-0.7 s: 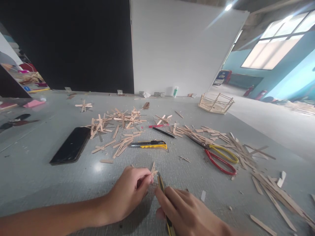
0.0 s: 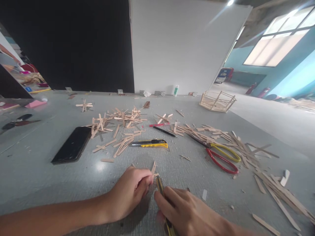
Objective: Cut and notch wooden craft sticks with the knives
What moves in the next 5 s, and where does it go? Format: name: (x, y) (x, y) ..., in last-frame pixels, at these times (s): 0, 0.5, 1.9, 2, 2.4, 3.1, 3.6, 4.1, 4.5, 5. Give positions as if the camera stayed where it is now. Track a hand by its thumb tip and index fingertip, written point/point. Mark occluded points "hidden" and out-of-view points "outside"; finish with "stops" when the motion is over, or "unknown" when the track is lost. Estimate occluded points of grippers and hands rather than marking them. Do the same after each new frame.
pale yellow utility knife: (165, 208) (175, 208) (177, 188) (178, 188) (177, 188) (176, 187) (177, 187) (182, 200) (181, 198) (186, 197)
left hand: (156, 176)/(145, 193) (156, 176)/(144, 194) (156, 176)/(160, 181) (157, 177)/(161, 182) (158, 175)/(158, 178) (155, 172)/(154, 175) (160, 177)/(156, 181) (155, 165)/(155, 173) (156, 166)/(156, 173) (155, 170)/(149, 190)
right hand: (158, 209)/(157, 209) (164, 201)/(161, 211) (167, 182)/(161, 184) (167, 182)/(161, 185) (166, 182)/(161, 186) (166, 182)/(160, 186) (167, 182)/(160, 183) (172, 190)/(163, 176) (172, 188)/(164, 175) (174, 189)/(164, 178)

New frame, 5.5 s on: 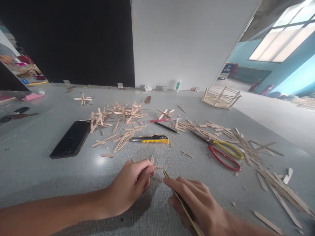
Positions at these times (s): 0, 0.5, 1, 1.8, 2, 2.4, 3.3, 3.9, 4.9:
pale yellow utility knife: (183, 205) (175, 207) (173, 208) (172, 209) (172, 209) (172, 208) (171, 207) (179, 186) (175, 182)
crossed craft stick piece: (153, 167) (153, 169) (154, 170) (154, 170) (154, 170) (154, 171) (154, 168) (154, 167) (130, 147)
left hand: (155, 166)/(149, 184) (156, 171)/(146, 187) (156, 172)/(146, 188) (155, 172)/(147, 189) (156, 171)/(149, 188) (157, 175)/(147, 192) (157, 169)/(148, 186) (155, 169)/(147, 185) (126, 146)/(126, 151)
right hand: (173, 198)/(164, 184) (170, 202)/(159, 191) (169, 210)/(159, 194) (168, 215)/(160, 199) (165, 215)/(159, 202) (164, 207)/(159, 202) (164, 206)/(162, 205) (171, 179)/(165, 181) (170, 174)/(165, 180)

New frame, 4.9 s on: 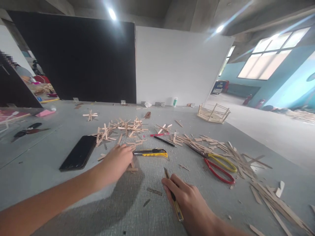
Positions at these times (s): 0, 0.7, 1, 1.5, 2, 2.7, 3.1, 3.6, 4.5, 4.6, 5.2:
crossed craft stick piece: (132, 161) (128, 153) (132, 158) (132, 158) hidden hidden hidden hidden hidden hidden hidden
left hand: (128, 159)/(128, 164) (131, 146)/(126, 150) (129, 146)/(133, 146) (134, 149)/(133, 153) (140, 153)/(146, 158) (120, 142)/(120, 147) (125, 155)/(124, 151) (119, 142)/(119, 144) (124, 143)/(121, 143) (126, 142)/(119, 145) (132, 145)/(129, 146)

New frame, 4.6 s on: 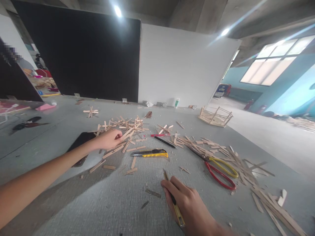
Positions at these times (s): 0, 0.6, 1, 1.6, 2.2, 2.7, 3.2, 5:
pale yellow utility knife: (174, 199) (174, 199) (173, 199) (173, 200) (174, 200) (174, 199) (174, 199) (162, 196)
left hand: (126, 140)/(119, 143) (132, 144)/(129, 145) (130, 146)/(130, 144) (128, 149)/(131, 149) (127, 147)/(126, 148) (127, 145)/(130, 147) (135, 140)/(135, 142) (142, 164)/(151, 150)
right hand: (168, 189)/(162, 192) (168, 188)/(162, 192) (169, 188)/(162, 192) (168, 188)/(162, 191) (168, 188)/(162, 192) (169, 188)/(162, 192) (168, 189)/(162, 192) (179, 176)/(168, 165)

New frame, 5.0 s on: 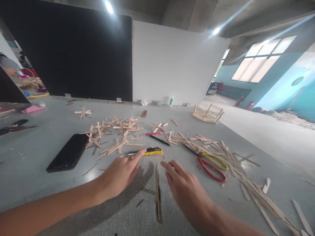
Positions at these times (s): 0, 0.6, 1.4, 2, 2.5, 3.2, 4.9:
flat wooden craft stick: hidden hidden hidden hidden hidden (220, 134) (178, 163)
left hand: (138, 163)/(145, 149) (137, 163)/(145, 152) (137, 163)/(145, 153) (137, 163)/(143, 153) (137, 163)/(143, 154) (137, 164)/(143, 157) (146, 180)/(141, 185)
right hand: (174, 172)/(163, 163) (195, 144)/(193, 145) (207, 136)/(207, 139) (223, 139)/(225, 135) (219, 149)/(219, 150) (210, 139)/(215, 148) (166, 166)/(165, 168)

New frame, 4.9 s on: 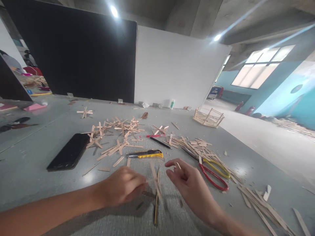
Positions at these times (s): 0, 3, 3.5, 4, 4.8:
pale yellow utility knife: (157, 197) (165, 180) (167, 175) stops
flat wooden craft stick: (178, 167) (165, 178) (156, 199) (157, 215) (160, 213)
right hand: (167, 170)/(165, 172) (169, 182)/(161, 178) (163, 198)/(152, 191) (163, 210)/(153, 209) (166, 196)/(156, 196)

